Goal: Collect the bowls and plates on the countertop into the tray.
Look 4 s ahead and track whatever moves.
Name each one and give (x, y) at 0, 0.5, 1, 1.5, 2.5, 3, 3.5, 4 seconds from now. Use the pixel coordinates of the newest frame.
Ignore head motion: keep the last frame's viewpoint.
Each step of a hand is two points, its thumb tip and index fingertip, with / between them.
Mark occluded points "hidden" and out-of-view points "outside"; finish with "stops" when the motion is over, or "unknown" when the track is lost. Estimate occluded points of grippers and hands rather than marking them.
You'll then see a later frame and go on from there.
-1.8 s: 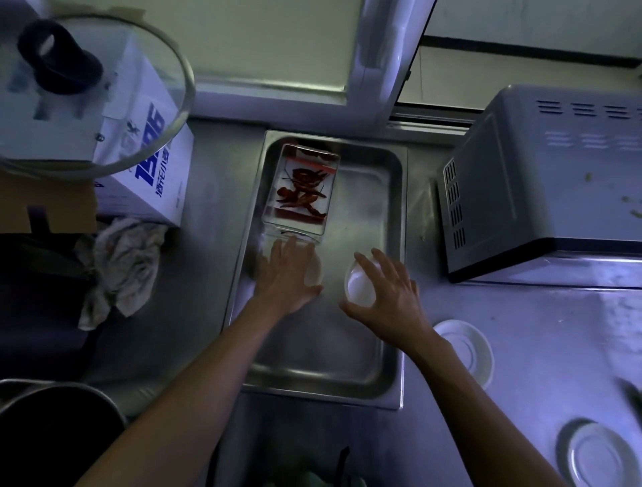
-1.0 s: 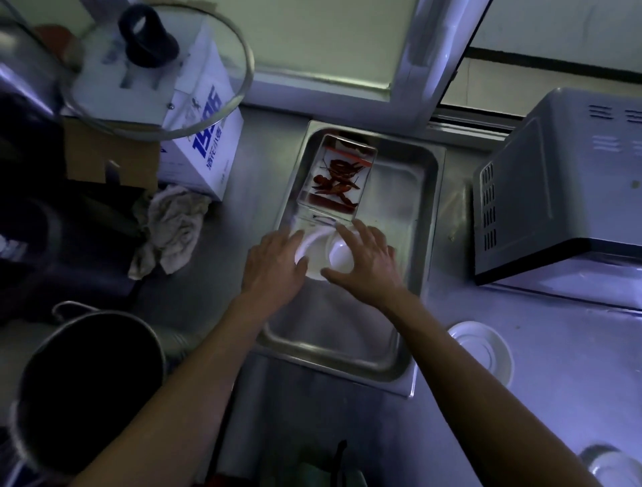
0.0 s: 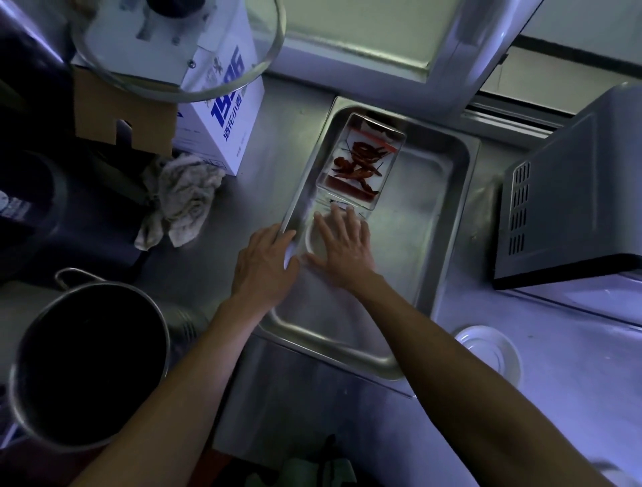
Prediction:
small white plate: (488, 358) (488, 358) (488, 358) (488, 358) (494, 389) (536, 443) (558, 453) (569, 433)
small white plate: outside outside outside outside outside outside outside (634, 476)
left hand: (293, 260)/(288, 235) (321, 309)/(320, 278) (428, 378)/(443, 343) (491, 412)/(509, 378) (508, 440)/(533, 380) outside/(580, 440) outside/(606, 450) outside/(625, 419)
right hand: (304, 253)/(320, 212) (358, 304)/(376, 267) (464, 405)/(496, 377) (522, 451)/(550, 431) (549, 450)/(563, 424) outside outside/(637, 478) outside

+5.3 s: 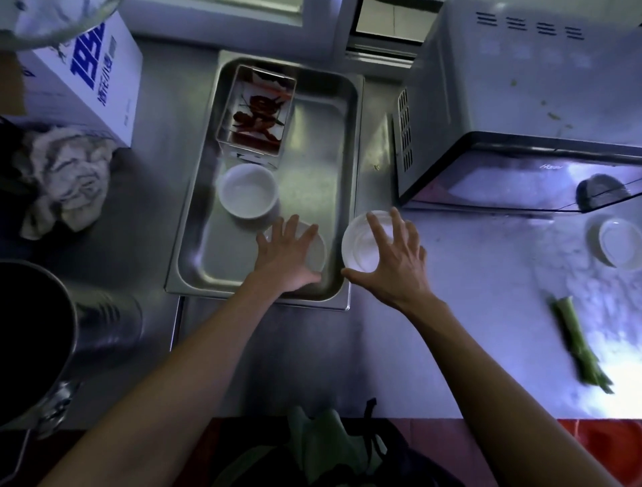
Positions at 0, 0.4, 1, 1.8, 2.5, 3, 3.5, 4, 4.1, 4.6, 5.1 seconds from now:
small white plate: (375, 244) (370, 233) (292, 239) (290, 246) stops
left hand: (321, 277)/(315, 223) (321, 264)/(307, 216) (243, 256)/(235, 232) (241, 261)/(237, 240) (372, 289)/(375, 260) (604, 437)/(606, 397) outside outside outside outside outside
right hand: (345, 272)/(374, 213) (342, 263)/(368, 203) (270, 264)/(283, 203) (268, 276)/(277, 221) (417, 301)/(431, 270) outside outside outside outside outside outside

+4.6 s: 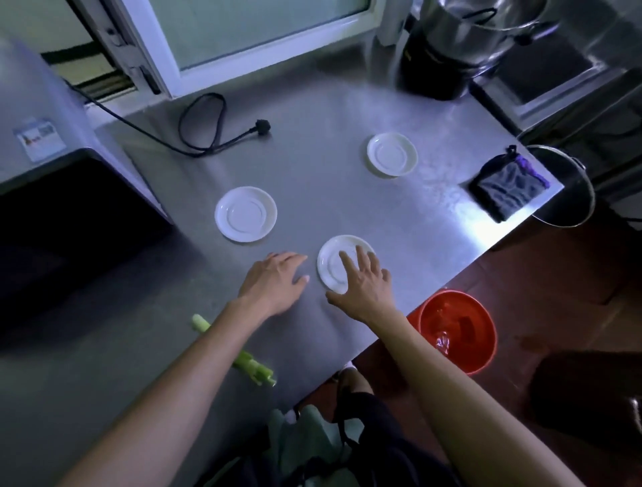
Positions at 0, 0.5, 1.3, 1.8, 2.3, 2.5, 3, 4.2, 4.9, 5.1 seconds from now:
small white plate: (346, 263) (343, 258) (316, 207) (318, 205) (306, 210) (290, 222) (222, 317) outside outside outside
small white plate: (246, 214) (246, 214) (247, 211) (250, 212) (251, 242) (240, 265) (175, 396) outside outside outside
left hand: (306, 273)/(302, 252) (317, 250)/(306, 235) (281, 221)/(253, 189) (282, 223)/(252, 186) (288, 250)/(249, 212) (279, 270)/(238, 234) (224, 391)/(159, 367) outside outside outside
right hand: (327, 294)/(345, 254) (330, 288)/(327, 238) (301, 231)/(303, 185) (302, 228)/(305, 182) (296, 240)/(288, 190) (284, 257)/(270, 204) (223, 366)/(191, 306) outside outside outside

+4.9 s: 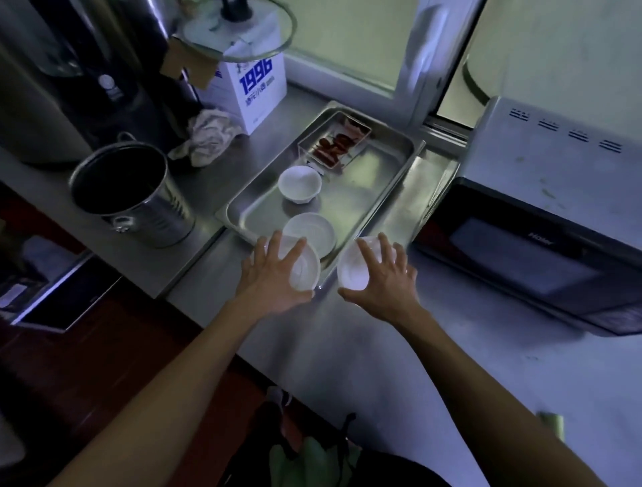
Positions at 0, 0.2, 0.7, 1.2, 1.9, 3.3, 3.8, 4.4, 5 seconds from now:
small white plate: (367, 266) (373, 250) (365, 251) (361, 248) (309, 227) (310, 239) stops
small white plate: (289, 266) (299, 235) (311, 232) (310, 234) hidden hidden hidden hidden hidden
left hand: (315, 294)/(303, 237) (318, 264)/(313, 212) (319, 260)/(332, 218) (315, 262)/(332, 225) (272, 216)/(277, 212) (359, 305)/(374, 288) outside outside outside
right hand: (341, 293)/(362, 239) (343, 269)/(371, 223) (331, 259)/(370, 225) (326, 253)/(368, 222) (281, 236)/(311, 202) (391, 333)/(419, 320) outside outside outside

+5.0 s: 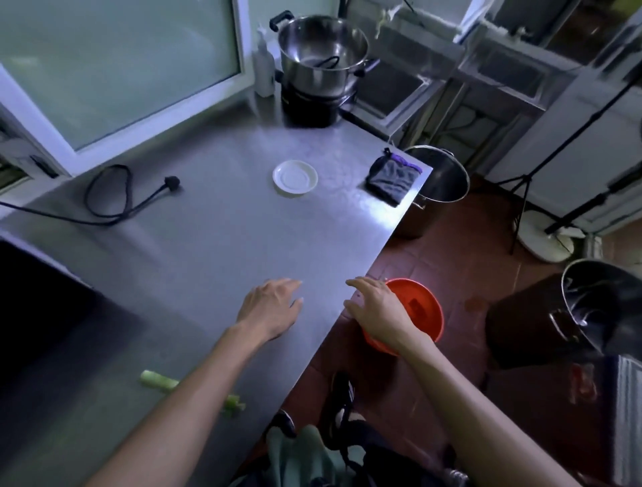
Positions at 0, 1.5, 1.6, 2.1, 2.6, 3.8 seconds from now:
small white plate: (295, 177) (292, 176) (291, 176) (270, 197) (248, 268) (158, 404)
left hand: (301, 295)/(300, 277) (265, 210)/(256, 208) (263, 211)/(255, 209) (257, 233)/(246, 230) (242, 333)/(219, 326) outside
right hand: (349, 301)/(349, 279) (287, 196)/(276, 165) (287, 196)/(276, 165) (268, 219)/(248, 186) (256, 303)/(218, 262) (180, 446)/(114, 411)

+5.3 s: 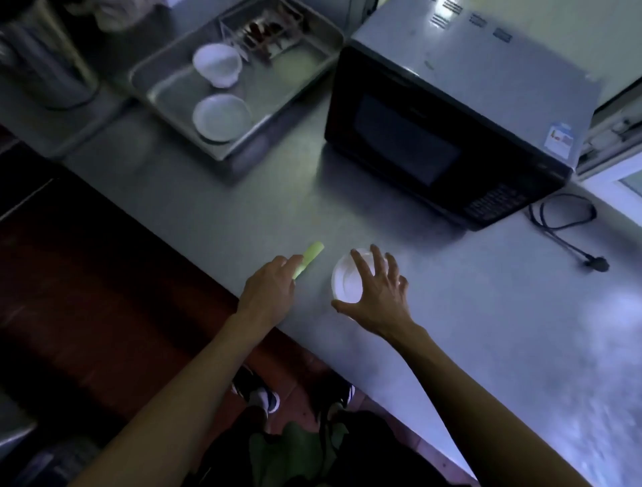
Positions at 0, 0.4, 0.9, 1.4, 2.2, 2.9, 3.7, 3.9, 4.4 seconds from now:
small white plate: (361, 278) (268, 239) (247, 161) (229, 114) (222, 117) stops
green onion stalk: (296, 269) (196, 236) (181, 150) (167, 96) (180, 65) (210, 89) (235, 106) (224, 109) (224, 109)
left hand: (290, 281)/(299, 260) (179, 246)/(196, 225) (163, 160)/(180, 137) (156, 98)/(167, 82) (163, 64)/(181, 50) (197, 89)/(212, 75) (222, 113)/(231, 105) (218, 111)/(226, 110) (231, 128)/(243, 124)
right hand: (331, 304)/(356, 249) (235, 267)/(258, 209) (214, 185)/(238, 131) (200, 130)/(222, 82) (189, 119)/(221, 90) (216, 114)/(239, 89) (243, 133)/(264, 119) (243, 133)/(264, 116) (270, 173)/(294, 155)

